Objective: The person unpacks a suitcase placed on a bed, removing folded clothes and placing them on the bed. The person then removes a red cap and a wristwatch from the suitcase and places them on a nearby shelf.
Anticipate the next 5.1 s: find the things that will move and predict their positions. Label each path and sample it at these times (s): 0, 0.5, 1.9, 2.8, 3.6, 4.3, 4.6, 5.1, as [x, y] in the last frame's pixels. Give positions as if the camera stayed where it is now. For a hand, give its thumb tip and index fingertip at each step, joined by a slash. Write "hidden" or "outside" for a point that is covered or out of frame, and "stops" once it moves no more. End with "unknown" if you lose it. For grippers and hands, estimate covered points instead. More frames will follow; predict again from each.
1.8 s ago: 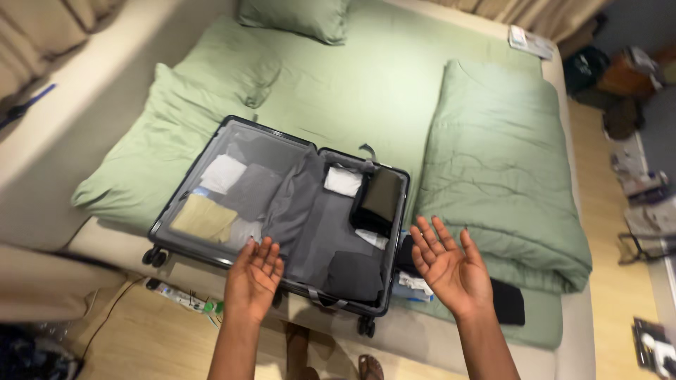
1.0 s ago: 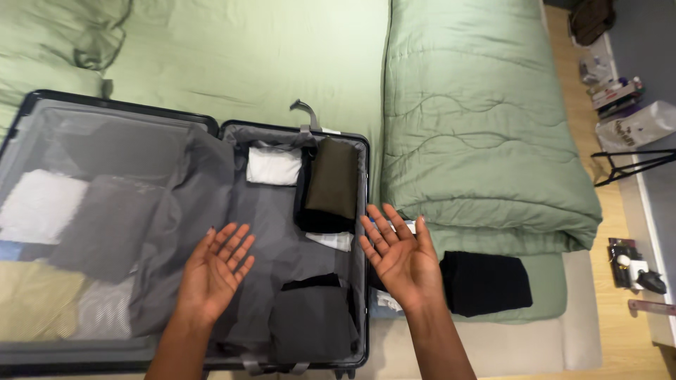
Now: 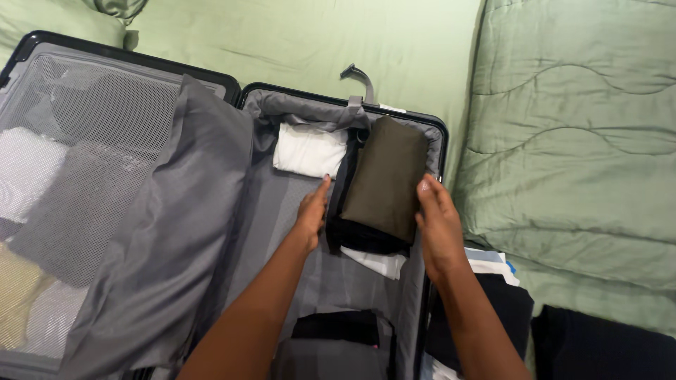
olive-topped stack of folded clothes: [380, 185] [376, 182] [366, 214] [364, 223] [366, 215] [356, 203] [360, 201] [362, 198]
left hand: [327, 178]/[330, 195] [338, 182]/[333, 206] [340, 218]/[321, 214] [377, 235]/[337, 206] [361, 226]/[319, 207] [348, 207]/[316, 190] [352, 203]/[326, 178] [356, 197]/[343, 171]
right hand: [427, 185]/[425, 175] [380, 183]/[417, 182] [380, 221]/[401, 217] [395, 226]/[378, 229] [369, 222]/[402, 215] [410, 194]/[391, 208] [413, 185]/[390, 192] [396, 182]/[367, 190]

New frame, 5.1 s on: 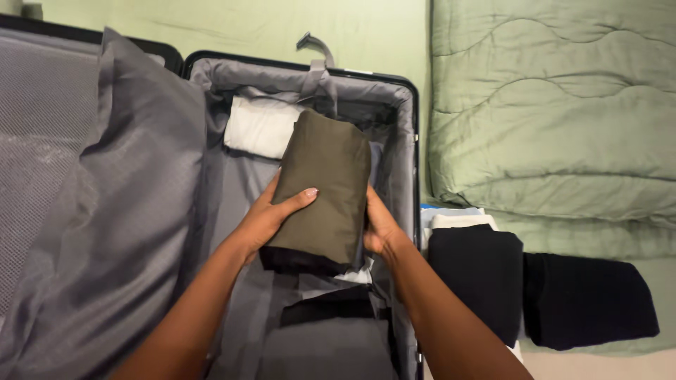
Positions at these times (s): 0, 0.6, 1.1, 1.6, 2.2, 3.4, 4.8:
olive-topped stack of folded clothes: [320, 193] [405, 241] [647, 306] outside outside outside outside
left hand: [313, 193]/[299, 169] [444, 278]/[382, 229] outside/[645, 255] outside outside/[632, 292] [651, 286]/[660, 307] [260, 356]/[253, 357]
right hand: [357, 176]/[329, 189] [554, 222]/[426, 232] outside outside outside outside [433, 367]/[404, 343]

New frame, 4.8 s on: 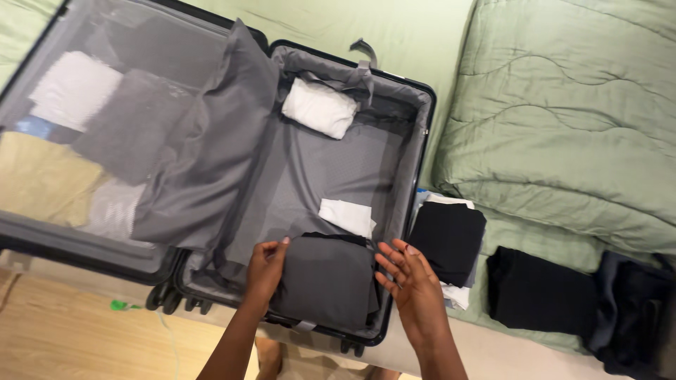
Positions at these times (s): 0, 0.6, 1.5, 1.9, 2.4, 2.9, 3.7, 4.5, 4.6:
folded black garment: [541, 292] [541, 292] [541, 292] [515, 277] [567, 296] [581, 273] stops
gray-topped stack of folded clothes: [325, 280] [325, 280] [325, 280] [325, 280] [325, 280] [325, 280] [325, 280] [340, 272] [341, 272]
left hand: [286, 238]/[278, 244] [246, 233]/[275, 243] [554, 283]/[552, 278] [546, 290]/[543, 285] [562, 283]/[551, 269] [556, 280]/[548, 272] [336, 212]/[328, 215] [315, 235]/[317, 254] [323, 240]/[328, 260]
right hand: [413, 250]/[395, 242] [431, 254]/[412, 249] [549, 312]/[530, 323] [533, 287]/[509, 291] [591, 308]/[586, 290] [622, 274]/[602, 266] [477, 217]/[427, 206] [358, 238]/[383, 225] [356, 245]/[386, 237]

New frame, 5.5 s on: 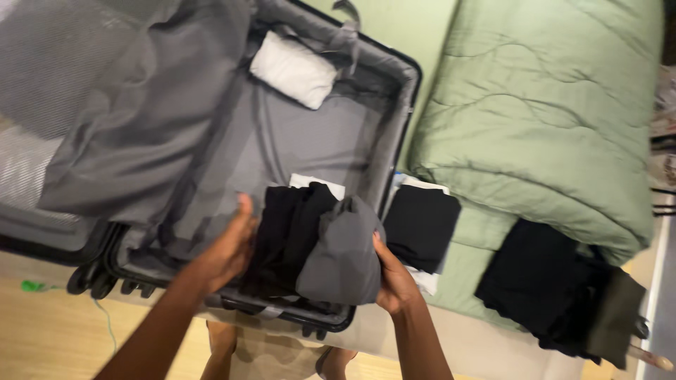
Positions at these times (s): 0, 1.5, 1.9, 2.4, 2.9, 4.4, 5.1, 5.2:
gray-topped stack of folded clothes: [320, 245] [540, 318] [504, 285] [494, 284] [484, 269] stops
small white folded cloth: [318, 185] [318, 185] [318, 185] [318, 185] [318, 185] [307, 188] [292, 162] [273, 159]
left hand: [239, 197]/[261, 220] [495, 268]/[497, 286] [459, 245]/[461, 264] [468, 261]/[456, 264] [460, 259]/[466, 250] [242, 198]/[260, 199] [260, 163]/[263, 180] [269, 154]/[282, 171]
right hand: [379, 236]/[354, 234] [591, 316]/[549, 304] [553, 287]/[524, 273] [523, 278]/[511, 266] [540, 275]/[541, 265] [332, 186]/[330, 188] [308, 176]/[306, 178] [293, 169]/[292, 173]

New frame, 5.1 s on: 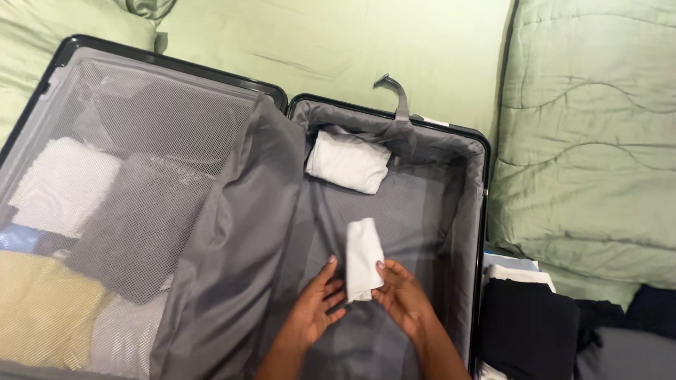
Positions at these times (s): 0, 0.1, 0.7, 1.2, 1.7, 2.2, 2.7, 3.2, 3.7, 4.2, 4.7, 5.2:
small white folded cloth: [363, 259] [346, 263] [329, 245] [324, 243] [382, 241] [517, 272] [629, 287] outside [609, 191] stops
thick white folded garment: [349, 160] [349, 160] [344, 152] [339, 174] [492, 204] [616, 192] [555, 179] stops
left hand: [329, 263]/[331, 272] [339, 256]/[351, 263] [326, 243]/[328, 245] [320, 239]/[325, 244] [380, 228]/[394, 237] [549, 279]/[530, 264] outside/[661, 293] outside [659, 340]/[659, 325] [541, 341]/[554, 359] outside unknown
right hand: [380, 265]/[378, 265] [365, 264]/[363, 266] [377, 142]/[377, 148] [351, 175]/[362, 177] [527, 214]/[512, 196] [631, 208]/[617, 205] outside outside outside outside unknown

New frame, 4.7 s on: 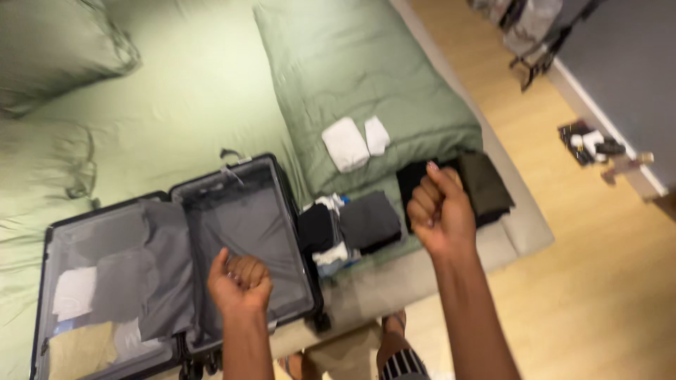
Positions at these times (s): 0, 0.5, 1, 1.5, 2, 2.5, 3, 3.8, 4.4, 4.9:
gray suitcase strap with buckle: [232, 161] [232, 161] [232, 161] [232, 161] [232, 161] [232, 161] [232, 161] [232, 161] [226, 149] [233, 183]
left hand: [224, 248]/[227, 276] [100, 334]/[103, 336] outside outside outside [35, 332]/[56, 322] [139, 286]/[152, 283] [236, 211]/[225, 196] [239, 166]/[232, 156] [247, 198]/[243, 198]
right hand: [430, 165]/[448, 191] [405, 137]/[429, 156] [249, 143]/[264, 157] [152, 166]/[151, 181] [169, 183]/[159, 186] [275, 204]/[266, 204] [273, 219]/[270, 219] [248, 184]/[260, 171] [264, 189]/[258, 196] [261, 212]/[258, 217]

